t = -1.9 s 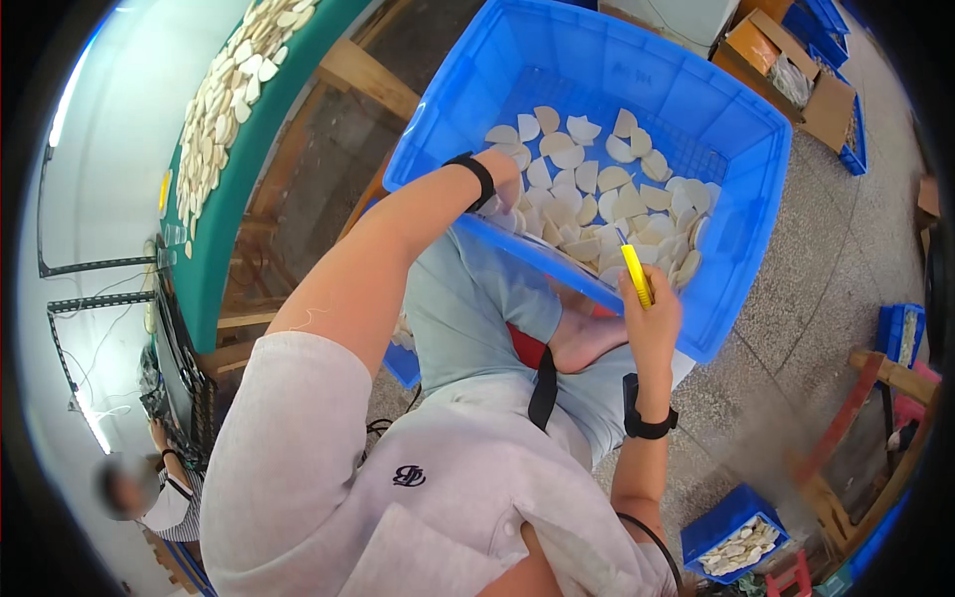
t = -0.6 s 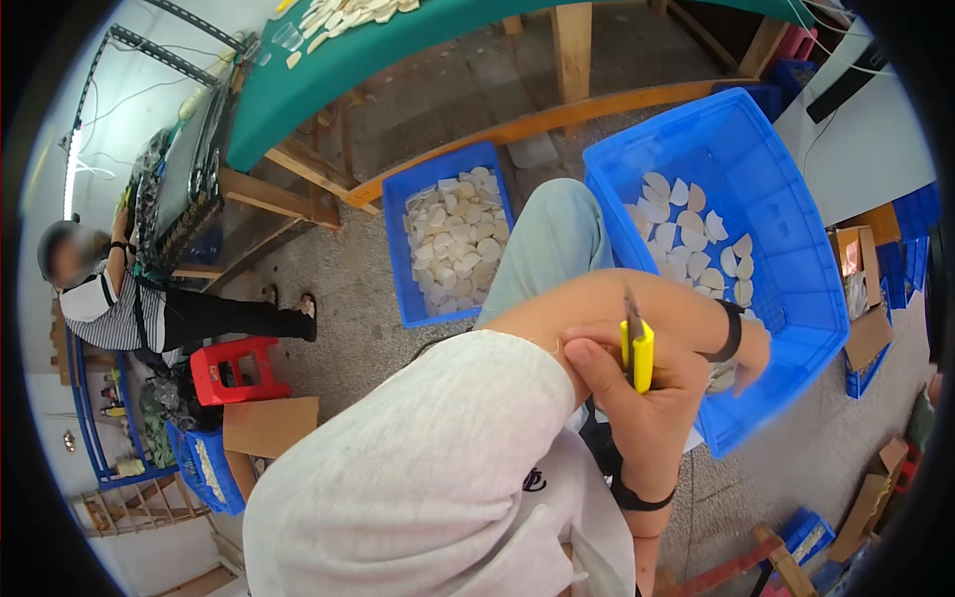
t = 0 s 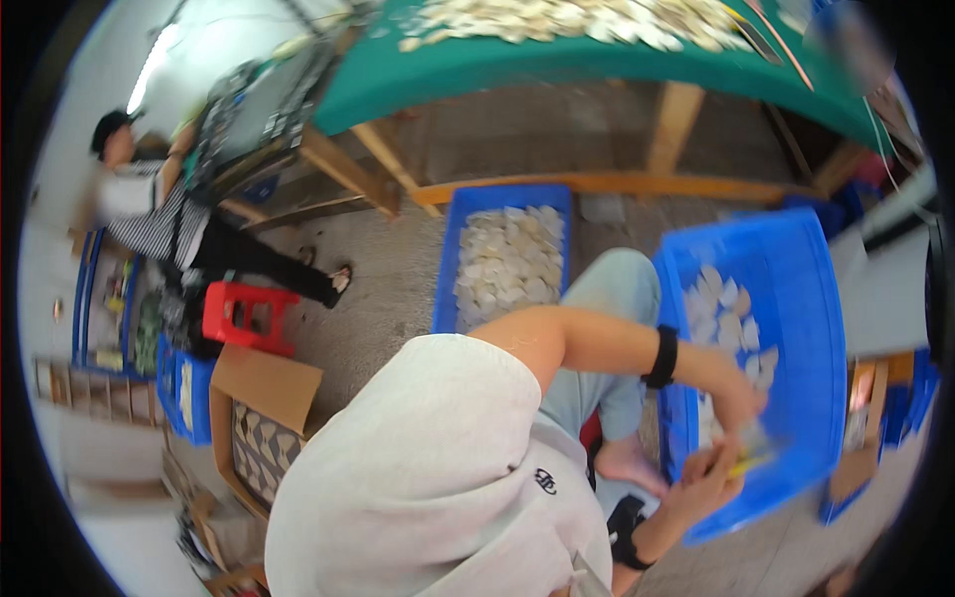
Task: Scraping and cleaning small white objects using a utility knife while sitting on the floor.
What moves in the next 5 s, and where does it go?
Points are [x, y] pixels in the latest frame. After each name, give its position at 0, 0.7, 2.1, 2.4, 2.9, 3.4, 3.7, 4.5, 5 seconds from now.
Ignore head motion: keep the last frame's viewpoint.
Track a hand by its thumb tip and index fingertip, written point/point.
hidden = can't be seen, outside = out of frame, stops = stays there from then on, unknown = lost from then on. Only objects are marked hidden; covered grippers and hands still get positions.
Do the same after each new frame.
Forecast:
yellow utility knife: [742, 464] [707, 395] [692, 395] [688, 390] [714, 400] [671, 437] [684, 486] [694, 464] [689, 460]
white half-round piece: hidden [680, 374] [674, 377] [672, 372] [706, 374] [701, 389] [703, 415] [698, 413] [689, 414]
left hand: [720, 447]/[727, 424] [651, 435]/[662, 416] [624, 302]/[618, 344] [623, 304]/[618, 342] [624, 307]/[617, 344] [707, 398]/[720, 390] [695, 433]/[723, 421] [709, 441]/[702, 427] [704, 434]/[687, 426]
right hand: [731, 437]/[715, 442] [697, 397]/[681, 414] [678, 391]/[670, 406] [676, 389]/[667, 402] [702, 389]/[701, 401] [673, 430]/[699, 414] [667, 463]/[697, 456] [677, 468]/[709, 455] [672, 467]/[707, 453]

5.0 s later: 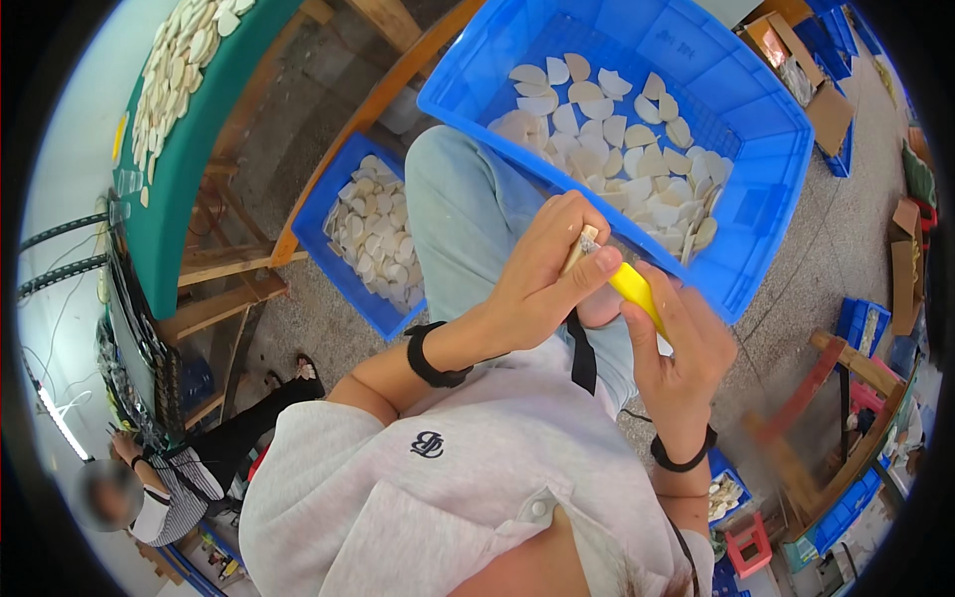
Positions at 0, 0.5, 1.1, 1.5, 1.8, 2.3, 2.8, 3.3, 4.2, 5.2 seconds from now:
yellow utility knife: [634, 288] [627, 276] [639, 279] [621, 283] [618, 282] [617, 271] [655, 259] [616, 280] [611, 285] [684, 260]
white half-round piece: [580, 248] [570, 246] [556, 238] [575, 234] [573, 232] [560, 237] [552, 237] [564, 234] [557, 245] [546, 240]
left hand: [615, 257]/[595, 258] [609, 248]/[586, 253] [545, 183]/[578, 230] [593, 254]/[595, 235] [593, 246]/[590, 241] [597, 237]/[577, 243] [543, 187]/[577, 241] [573, 224]/[584, 238] [585, 246]/[573, 251] [529, 180]/[556, 243]
right hand: [623, 308]/[646, 266] [622, 296]/[643, 261] [633, 298]/[654, 264] [615, 306]/[635, 271] [611, 307]/[633, 269] [611, 293]/[634, 260] [649, 278]/[665, 252] [612, 301]/[632, 268] [605, 312]/[628, 274] [673, 274]/[688, 257]

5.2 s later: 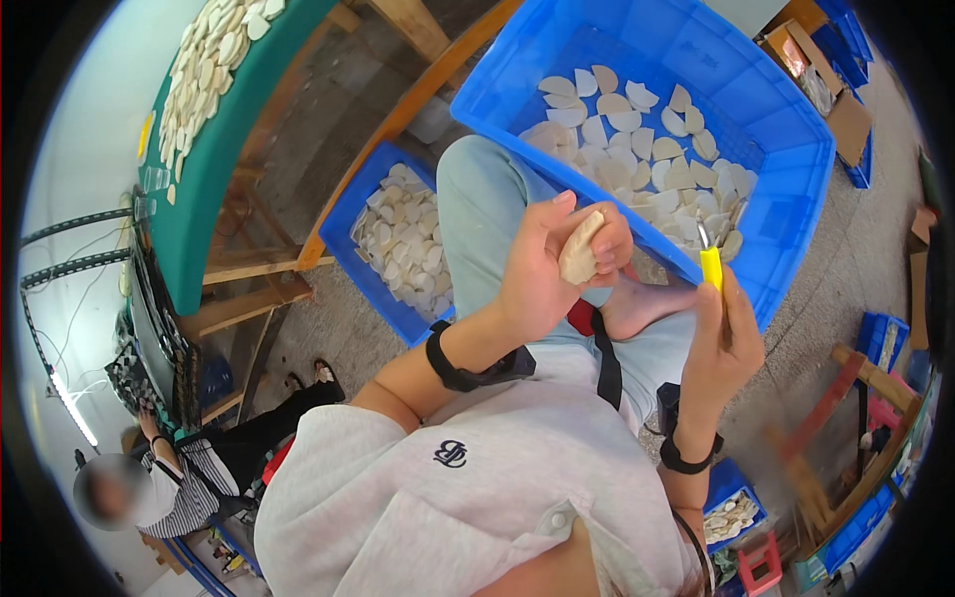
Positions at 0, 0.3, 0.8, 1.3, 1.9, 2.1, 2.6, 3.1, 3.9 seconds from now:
yellow utility knife: [712, 270] [709, 274] [707, 275] [643, 282] [677, 259] [697, 246] [689, 236] [714, 256] [746, 264]
white half-round piece: [580, 248] [578, 252] [574, 249] [594, 235] [583, 247] [568, 230] [258, 85] hidden hidden
left hand: [565, 188]/[589, 252] [580, 197]/[582, 251] [562, 177]/[574, 244] [619, 256]/[617, 241] [591, 216]/[610, 244] [558, 182]/[598, 224] [238, 91]/[258, 71] [443, 43]/[463, 32] [611, 236]/[617, 226]
right hand: [701, 285]/[715, 268] [705, 293]/[715, 269] [700, 291]/[713, 270] [637, 302]/[658, 269] [671, 282]/[693, 253] [693, 264]/[706, 239] [693, 254]/[700, 237] [711, 271]/[717, 253] [737, 265]/[745, 259]

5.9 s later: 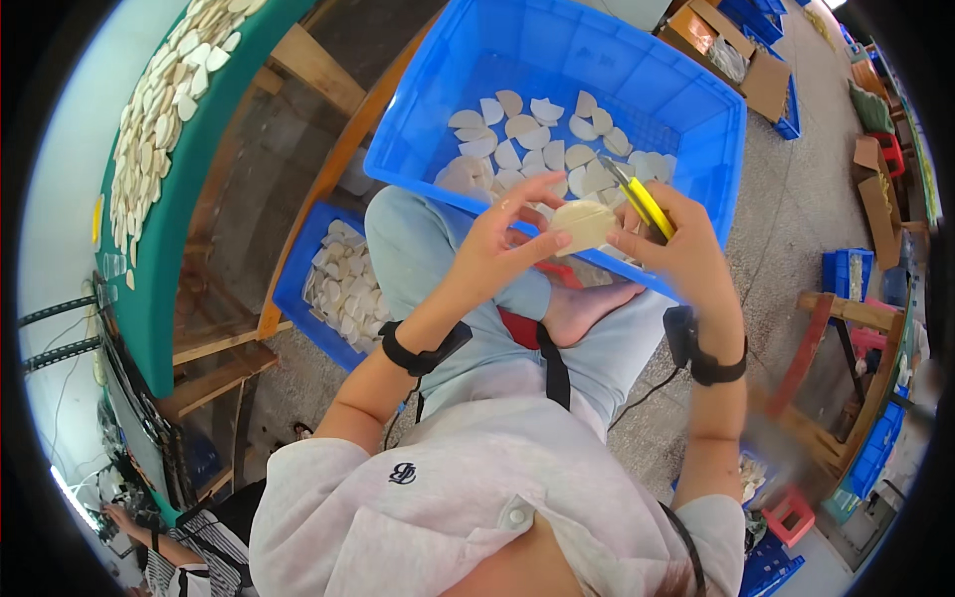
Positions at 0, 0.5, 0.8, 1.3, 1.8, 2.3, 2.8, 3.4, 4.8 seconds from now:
yellow utility knife: [642, 201] [635, 274] [610, 291] [579, 283] [573, 288] [566, 292] [563, 290] [556, 294] [546, 291]
white half-round piece: [582, 225] [569, 253] [541, 269] [511, 258] [510, 258] [505, 272] [496, 266] [489, 275] [481, 250]
left hand: [559, 230]/[552, 202] [555, 276]/[537, 239] [561, 267]/[580, 225] [541, 280]/[540, 242] [535, 269]/[539, 237] [535, 275]/[523, 256] [527, 272]/[517, 251] [526, 266]/[506, 262] [479, 261]/[518, 256]
right hand: [612, 234]/[630, 229] [580, 288]/[589, 264] [562, 302]/[565, 285] [581, 302]/[581, 261] [582, 311]/[578, 270] [574, 310]/[571, 268] [570, 312]/[571, 269] [564, 317]/[567, 273] [558, 321]/[567, 270]

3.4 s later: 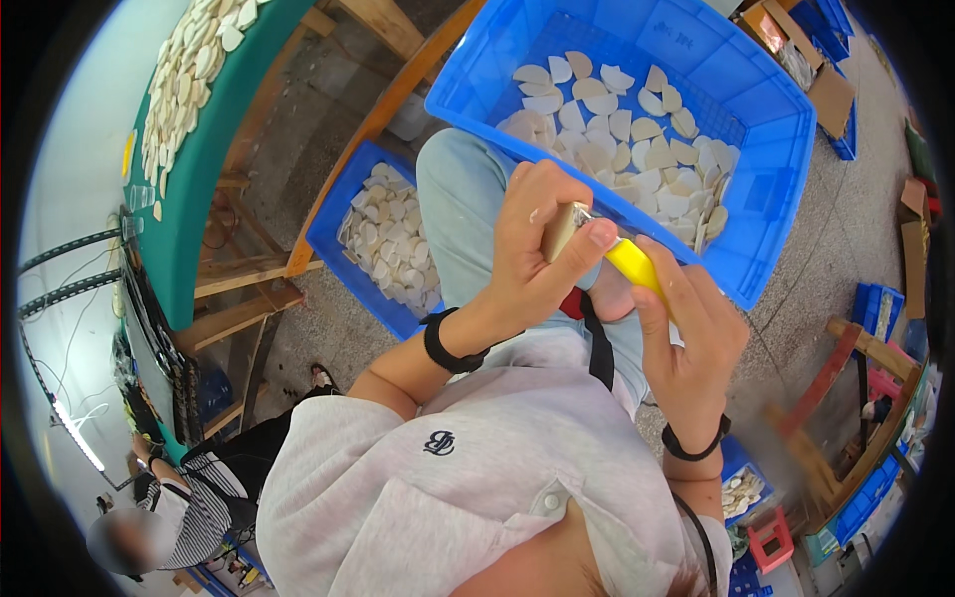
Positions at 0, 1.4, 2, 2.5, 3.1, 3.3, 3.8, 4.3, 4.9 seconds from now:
yellow utility knife: [633, 263] [625, 257] [627, 261] [626, 262] [625, 266] [624, 267] [622, 266] [622, 270] [691, 229]
white half-round piece: [564, 230] [566, 200] [568, 200] [558, 219] [559, 218] [554, 228] [552, 226] [547, 237] [543, 230]
left hand: [607, 226]/[584, 219] [567, 210]/[601, 214] [590, 213]/[597, 202] [586, 223]/[590, 212] [589, 227]/[589, 216] [584, 230]/[582, 217] [584, 230]/[579, 216] [595, 233]/[569, 232] [527, 191]/[567, 230]
right hand: [636, 290]/[649, 243] [631, 293]/[653, 239] [630, 298]/[653, 242] [631, 298]/[650, 241] [629, 302]/[650, 244] [627, 303]/[646, 246] [625, 302]/[646, 245] [627, 303]/[644, 249] [686, 255]/[710, 217]

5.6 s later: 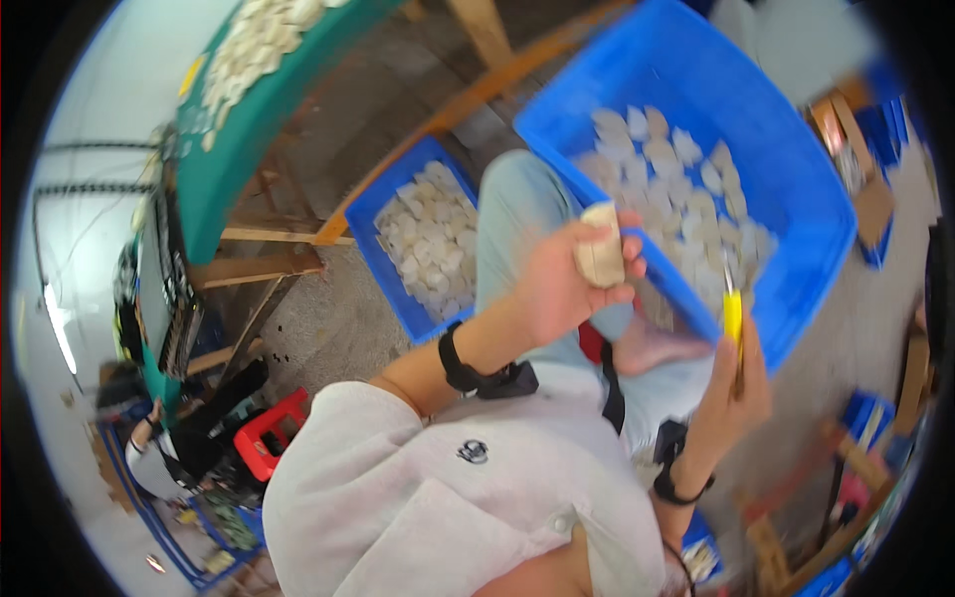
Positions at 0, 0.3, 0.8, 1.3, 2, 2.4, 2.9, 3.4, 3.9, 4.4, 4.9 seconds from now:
yellow utility knife: [733, 315] [716, 312] [752, 314] [767, 341] [788, 377] [737, 372] [745, 347] [694, 352] [689, 352] [714, 343] [687, 350]
white half-round piece: [600, 246] [313, 44] hidden hidden hidden hidden hidden hidden hidden hidden hidden
white half-round piece: hidden hidden hidden hidden [787, 328] [703, 357] [673, 317] [667, 295] [659, 299] [654, 302] [664, 294]
left hand: [595, 211]/[633, 233] [276, 46]/[304, 19] [496, 22]/[507, 10] [694, 235]/[697, 228] [777, 321]/[774, 314] [718, 350]/[702, 360] [685, 305]/[695, 328] [680, 326]/[688, 302] [682, 318]/[674, 304] [665, 305]/[681, 303] [675, 314]/[678, 311]
right hand: [728, 338]/[744, 311] [716, 334]/[730, 309] [750, 336]/[766, 311] [763, 359]/[769, 346] [775, 363]/[787, 358] [715, 376]/[731, 348] [732, 362]/[738, 340] [685, 371]/[714, 336] [679, 373]/[708, 339] [704, 361]/[730, 331] [682, 373]/[711, 342]

